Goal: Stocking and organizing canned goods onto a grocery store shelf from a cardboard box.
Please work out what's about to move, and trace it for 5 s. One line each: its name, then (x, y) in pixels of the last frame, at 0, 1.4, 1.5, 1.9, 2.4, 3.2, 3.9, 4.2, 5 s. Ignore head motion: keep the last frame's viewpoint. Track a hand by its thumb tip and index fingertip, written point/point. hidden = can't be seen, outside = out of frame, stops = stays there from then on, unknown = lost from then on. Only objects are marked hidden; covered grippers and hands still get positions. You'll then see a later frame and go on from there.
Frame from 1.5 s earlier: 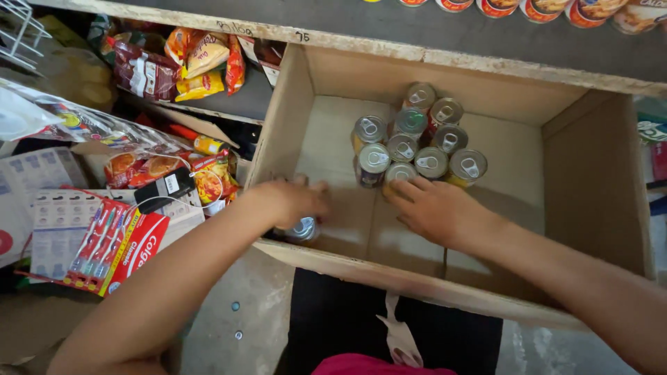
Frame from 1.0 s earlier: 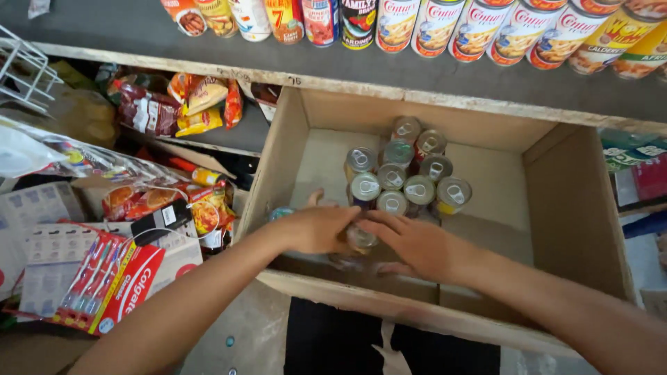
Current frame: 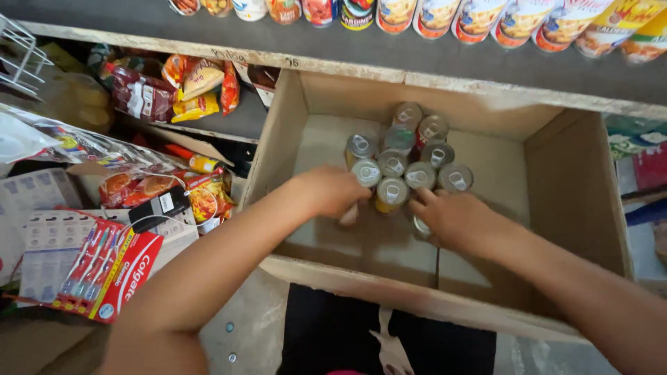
yellow Wow Ulam afritada can: (423, 223) (421, 236) (426, 234) (469, 162) (467, 147) (462, 150) (450, 142) (446, 137) (494, 109)
yellow Wow Ulam can: (360, 149) (414, 129) (411, 133) (415, 173) (412, 176) (424, 167) (430, 173) (429, 170) (451, 156)
left hand: (345, 206)/(364, 199) (389, 105)/(404, 133) (388, 106)/(404, 134) (416, 139)/(410, 158) (420, 142)/(409, 149) (435, 190)/(422, 147) (434, 198)/(438, 135) (432, 193)/(435, 138) (446, 183)/(449, 138)
right hand: (436, 244)/(416, 210) (435, 246)/(415, 208) (440, 241)/(423, 201) (492, 163)/(488, 118) (477, 157)/(489, 110) (471, 162)/(488, 110) (459, 157)/(466, 113) (451, 166)/(452, 121) (450, 174)/(445, 137)

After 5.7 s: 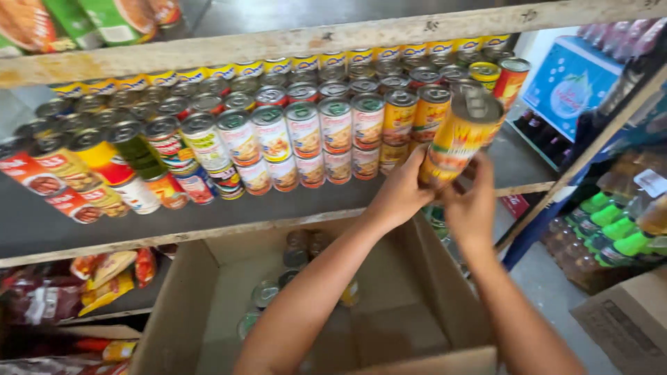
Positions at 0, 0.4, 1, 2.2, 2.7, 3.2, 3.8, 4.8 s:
open cardboard box: (323, 302) (323, 302) (323, 302) (342, 317) (345, 342) (338, 335) (342, 365) outside
yellow Wow Ulam afritada can: (466, 127) (480, 170) (519, 98) (440, 175) stops
yellow Wow Ulam can: (442, 170) (448, 202) (492, 146) (454, 168) stops
left hand: (437, 188)/(429, 148) (445, 219)/(436, 176) (471, 254)/(466, 203) (391, 286)/(375, 254) (174, 371)/(160, 355) outside/(145, 355) outside (334, 334)/(339, 302)
right hand: (430, 179)/(455, 151) (441, 211)/(470, 182) (490, 144)/(508, 123) (472, 315)/(472, 271) (501, 351)/(501, 308) (497, 333)/(501, 295) (506, 339)/(515, 303) (361, 357)/(359, 305)

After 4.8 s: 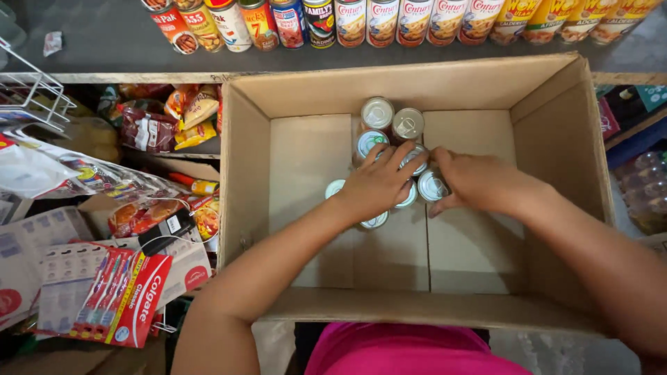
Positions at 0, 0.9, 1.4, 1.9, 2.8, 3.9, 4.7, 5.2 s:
yellow Wow Ulam mechado can: (432, 185) (455, 149) (471, 101) (460, 131) (461, 124) outside outside outside
yellow Wow Ulam can: (414, 159) (414, 158) (407, 140) (417, 163) (432, 175) outside outside outside
left hand: (409, 186)/(424, 154) (428, 172)/(423, 129) (425, 162)/(405, 106) (433, 187)/(418, 145) (445, 199)/(437, 141) outside outside outside
right hand: (433, 210)/(441, 164) (453, 171)/(444, 141) (494, 106)/(501, 68) (462, 146)/(476, 92) (544, 94)/(479, 88) outside outside outside

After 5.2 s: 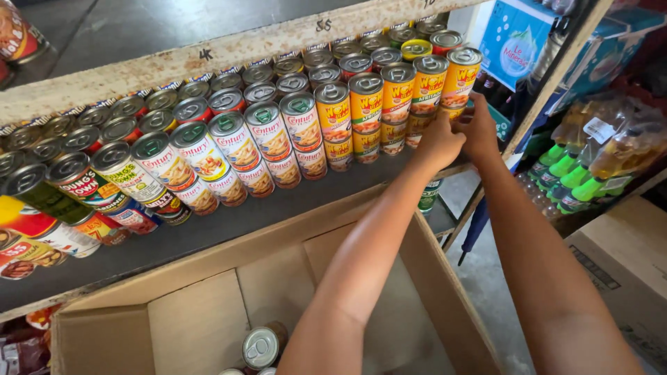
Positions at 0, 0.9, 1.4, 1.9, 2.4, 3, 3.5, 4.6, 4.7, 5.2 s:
yellow Wow Ulam caldereta can: (227, 368) (227, 368) (250, 372) (251, 368) (234, 355) (214, 347) (271, 329) (273, 301) (269, 316) (279, 317)
red Family's sardines can: hidden outside outside (287, 347) (281, 365) outside outside stops
white Century Tuna can with green tab: outside outside outside outside outside outside outside (183, 368) (170, 367) (154, 374)
left hand: (460, 134)/(449, 115) (272, 264)/(280, 239) outside/(262, 339) outside/(259, 335) (237, 349)/(230, 324) (225, 356)/(217, 321) outside/(219, 313) (186, 340)/(180, 321) (174, 332)/(166, 322) (178, 340)/(150, 335)
right hand: (449, 124)/(466, 96) (330, 212)/(315, 182) outside/(272, 355) (305, 339)/(305, 304) (307, 360)/(300, 320) outside/(278, 354) (290, 369)/(279, 317) (286, 337)/(275, 290) (285, 353)/(270, 302) (293, 355)/(280, 304)

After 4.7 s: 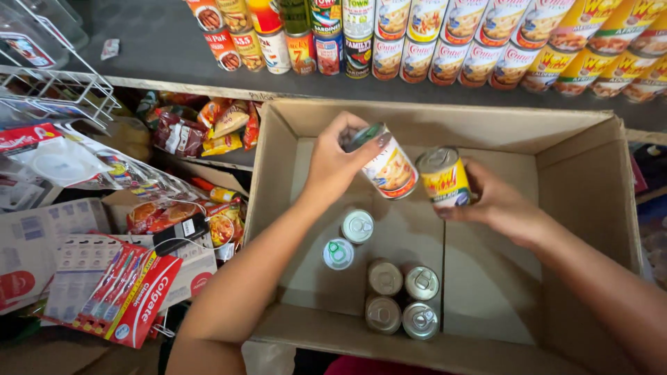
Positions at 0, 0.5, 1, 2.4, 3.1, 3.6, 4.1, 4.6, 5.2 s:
yellow Wow Ulam caldereta can: (444, 179) (443, 188) (465, 178) (424, 232) hidden hidden (418, 286) stops
red Family's sardines can: (420, 282) (420, 282) (420, 282) (420, 282) (417, 285) (422, 276) (430, 224) (452, 196) (463, 180)
white Century Tuna can with green tab: (338, 254) (338, 254) (338, 254) (338, 271) (325, 258) (323, 261) (327, 250) (378, 205) (405, 215)
white Century Tuna can with green tab: (384, 162) (378, 159) (403, 227) (393, 250) stops
left hand: (382, 144)/(373, 136) (390, 148)/(366, 136) (402, 246)/(409, 213) (352, 281)/(384, 203) (322, 255)/(374, 200) (320, 256)/(366, 212) (336, 260)/(370, 211) (382, 209)/(401, 140) (422, 229)/(423, 159)
right hand: (444, 214)/(442, 172) (442, 222)/(442, 180) (454, 195)/(457, 165) (431, 257)/(421, 217) (431, 299)/(396, 264) (441, 296)/(409, 260) (453, 209)/(443, 202) (476, 171)/(460, 174) (493, 154)/(473, 158)

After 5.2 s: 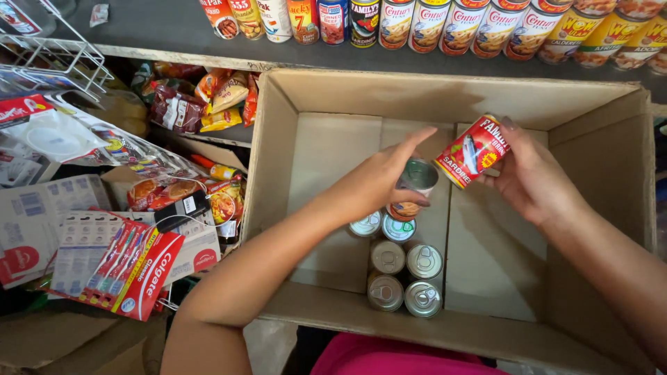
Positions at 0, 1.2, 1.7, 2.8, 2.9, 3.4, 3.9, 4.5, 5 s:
red Family's sardines can: (473, 151) (506, 141) (446, 194) (430, 230) (425, 229) (431, 228) (437, 226) (437, 226) hidden
white Century Tuna can with green tab: (412, 189) (402, 142) (422, 139) (395, 130) (397, 133) (409, 146) (412, 134) (418, 151) (420, 148)
white Century Tuna can with green tab: (398, 227) (398, 227) (398, 227) (398, 227) (398, 227) (401, 227) (406, 202) (416, 216) (435, 223)
left hand: (428, 203)/(433, 127) (397, 146)/(388, 90) (410, 141)/(389, 81) (400, 145)/(382, 81) (403, 147)/(385, 82) (412, 158)/(397, 93) (403, 139)/(378, 77) (410, 149)/(402, 84) (417, 164)/(413, 85)
right hand: (508, 122)/(485, 127) (506, 139)/(515, 102) (441, 204)/(438, 163) (437, 251)/(407, 210) (434, 245)/(399, 207) (424, 242)/(391, 208) (419, 213)/(408, 173) (435, 206)/(421, 153) (460, 186)/(412, 169)

